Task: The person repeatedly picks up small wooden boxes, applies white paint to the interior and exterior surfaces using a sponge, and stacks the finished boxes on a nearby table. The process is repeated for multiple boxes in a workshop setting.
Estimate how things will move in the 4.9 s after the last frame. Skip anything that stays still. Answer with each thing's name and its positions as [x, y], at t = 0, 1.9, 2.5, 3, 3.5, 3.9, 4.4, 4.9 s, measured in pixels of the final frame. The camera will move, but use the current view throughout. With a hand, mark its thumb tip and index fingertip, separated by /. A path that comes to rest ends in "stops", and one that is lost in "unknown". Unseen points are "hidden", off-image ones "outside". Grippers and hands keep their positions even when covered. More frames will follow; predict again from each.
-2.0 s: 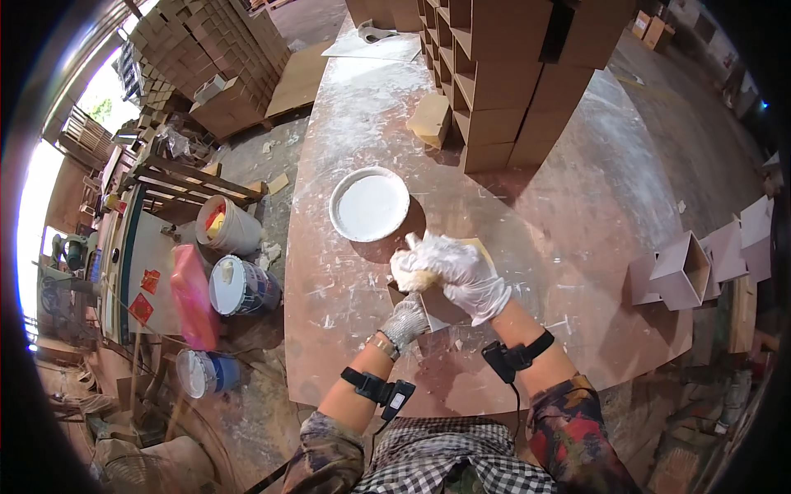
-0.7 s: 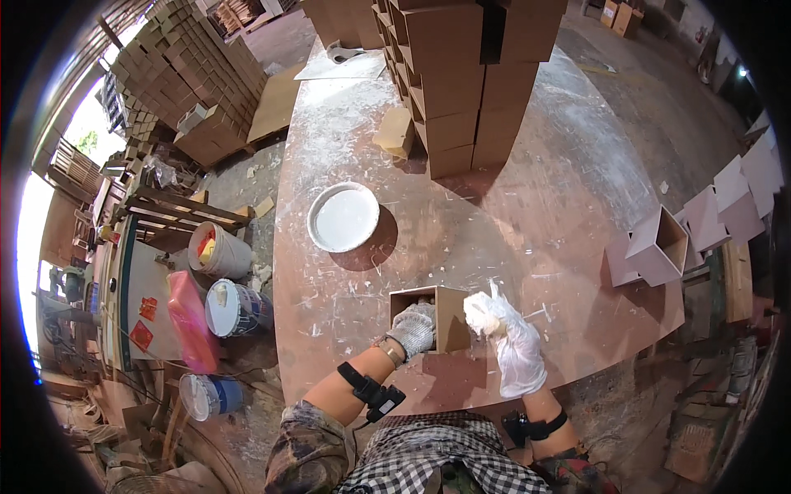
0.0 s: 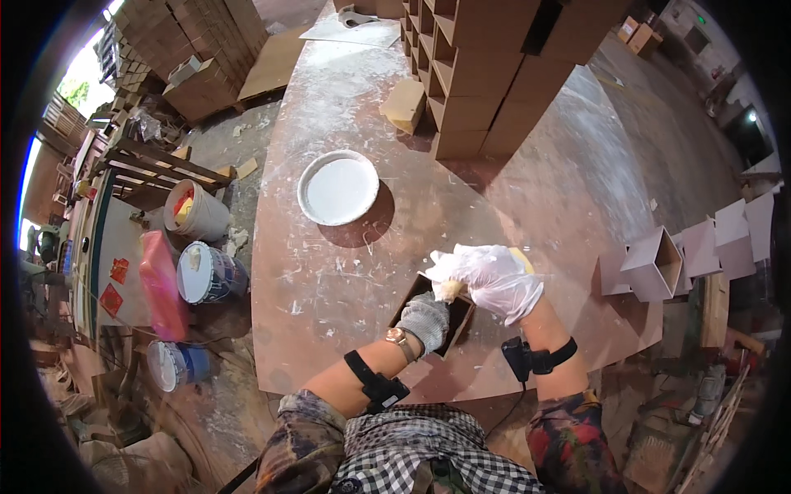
small open wooden box: [435, 315] [435, 312] [435, 314] [432, 312] [420, 305] [416, 313] [423, 319] [415, 320]
paint-soaked yellow sponge: [476, 274] [508, 352] [488, 385] [458, 392] [480, 347] [466, 326] [473, 295] [457, 317]
left hand: [440, 323]/[440, 308] [433, 318]/[432, 303] [432, 334]/[451, 309] [435, 336]/[450, 309] [425, 324]/[424, 296] [412, 328]/[418, 312] [417, 337]/[421, 311] [424, 326]/[430, 301]
right hand: [466, 280]/[441, 266] [499, 361]/[488, 340] [470, 391]/[463, 368] [461, 396]/[450, 378] [467, 341]/[465, 316] [457, 321]/[458, 297] [466, 297]/[464, 274] [446, 314]/[443, 290]

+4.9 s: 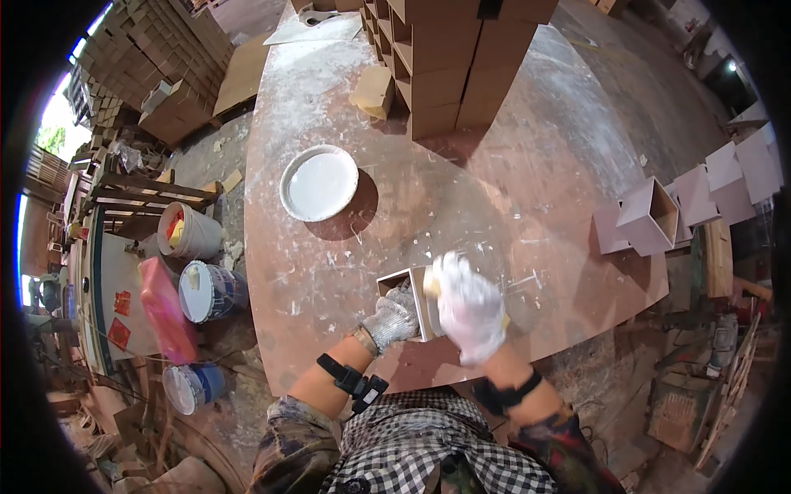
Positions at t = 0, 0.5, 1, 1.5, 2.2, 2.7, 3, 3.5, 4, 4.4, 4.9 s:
paint-soaked yellow sponge: [457, 294] [448, 331] [465, 245] [454, 326] [451, 345] [461, 286] [512, 355] [476, 341] [479, 323] [484, 302] [482, 308]
right hand: [446, 292]/[440, 269] [436, 326]/[425, 306] [465, 257]/[451, 238] [450, 344]/[428, 330] [444, 355]/[423, 353] [460, 301]/[452, 288] [502, 358]/[507, 337] [469, 338]/[463, 318] [469, 316]/[469, 304] [478, 297]/[476, 283] [468, 306]/[469, 293]

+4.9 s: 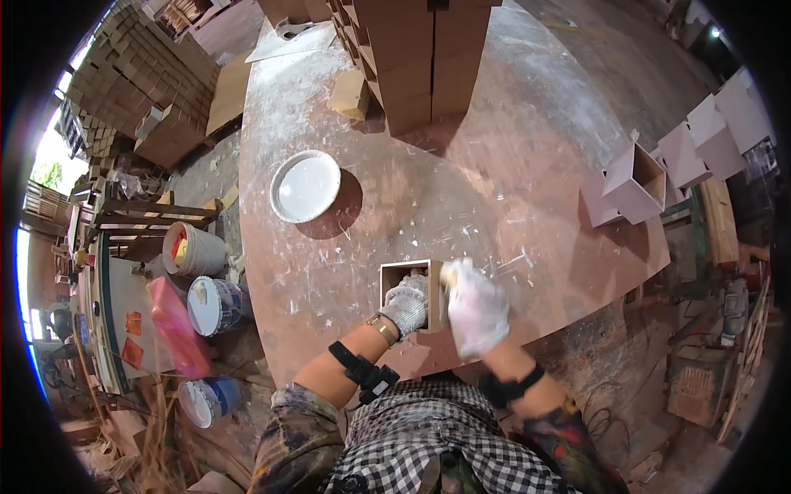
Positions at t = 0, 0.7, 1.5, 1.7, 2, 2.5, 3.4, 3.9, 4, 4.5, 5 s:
small open wooden box: [414, 296] [407, 296] [413, 294] [410, 296] [410, 296] [412, 289] [418, 308] [423, 316] [424, 314] [437, 314] [435, 316]
paint-soaked yellow sponge: [466, 290] [439, 296] [468, 274] [457, 322] [478, 325] [438, 328] [494, 323] [470, 318] [478, 304] [491, 291] [492, 298]
left hand: [431, 306]/[426, 279] [435, 301]/[436, 283] [431, 299]/[426, 283] [420, 305]/[421, 282] [414, 309]/[415, 280] [410, 299]/[415, 284] [410, 304]/[418, 289] [437, 332]/[443, 318] [445, 324]/[446, 310] [453, 328]/[451, 306] [458, 330]/[451, 310]
right hand: [452, 290]/[452, 277] [434, 298]/[425, 272] [468, 283]/[463, 256] [457, 329]/[449, 306] [487, 339]/[477, 316] [429, 348]/[413, 334] [494, 329]/[498, 305] [460, 310]/[472, 287] [472, 298]/[481, 276] [488, 288]/[487, 267] [490, 301]/[487, 276]

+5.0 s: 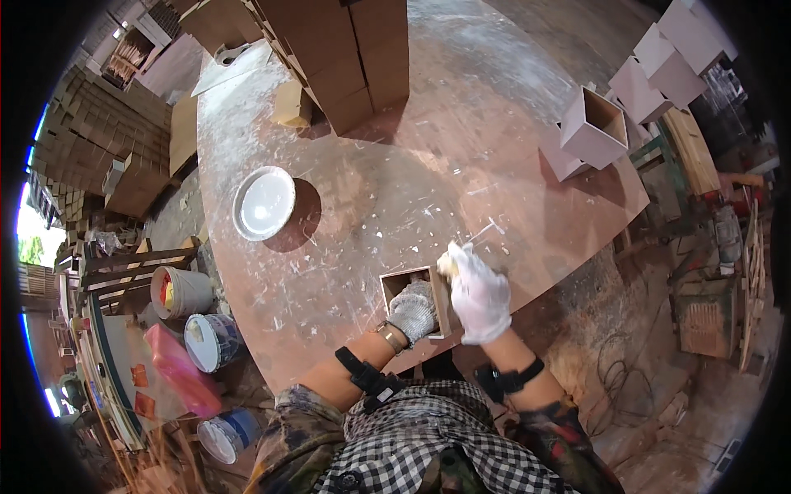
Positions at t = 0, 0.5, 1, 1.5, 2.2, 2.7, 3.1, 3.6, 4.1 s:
small open wooden box: [417, 304] [410, 306] [411, 306] [411, 303] [407, 301] [411, 301] [420, 298] [430, 293] [422, 291]
paint-soaked yellow sponge: [463, 273] [437, 285] [439, 295] [440, 295] [449, 300] [446, 273] [455, 371] [502, 286] [503, 352]
left hand: [443, 312]/[431, 294] [433, 311]/[427, 289] [434, 304]/[433, 282] [434, 302]/[436, 280] [421, 311]/[421, 292] [417, 307]/[415, 292] [432, 303]/[423, 286] [456, 296]/[446, 289] [434, 294]/[426, 288]
right hand: [462, 276]/[453, 252] [440, 288]/[427, 263] [433, 302]/[418, 280] [431, 292]/[417, 270] [442, 312]/[423, 301] [453, 278]/[436, 262] [469, 368]/[446, 360] [471, 303]/[459, 286] [517, 358]/[500, 341]

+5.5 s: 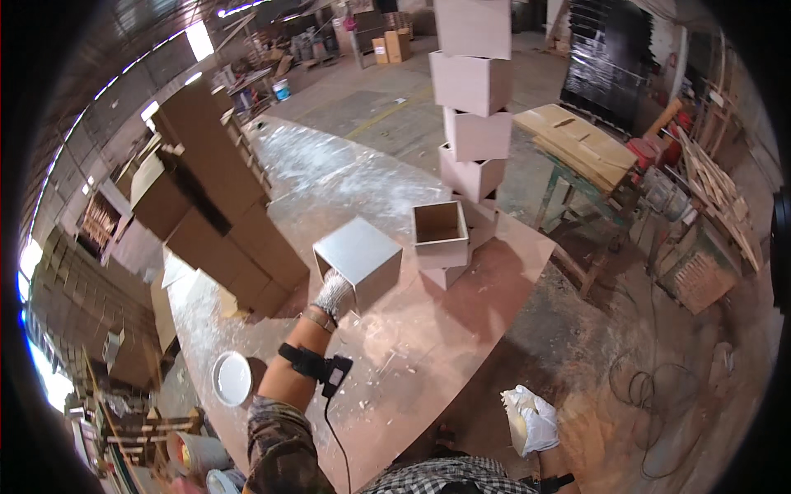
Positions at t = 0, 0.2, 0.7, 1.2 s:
small open wooden box: [358, 261] [396, 211] [428, 209] [444, 206]
paint-soaked yellow sponge: [518, 424] [529, 425] [539, 429] [525, 411]
left hand: [350, 251]/[363, 244] [402, 222]/[402, 194] [438, 213]/[432, 205] [403, 254]/[394, 229]
right hand: [522, 407]/[518, 390] [533, 414]/[531, 396] [540, 425]/[539, 407] [540, 382]/[524, 378]

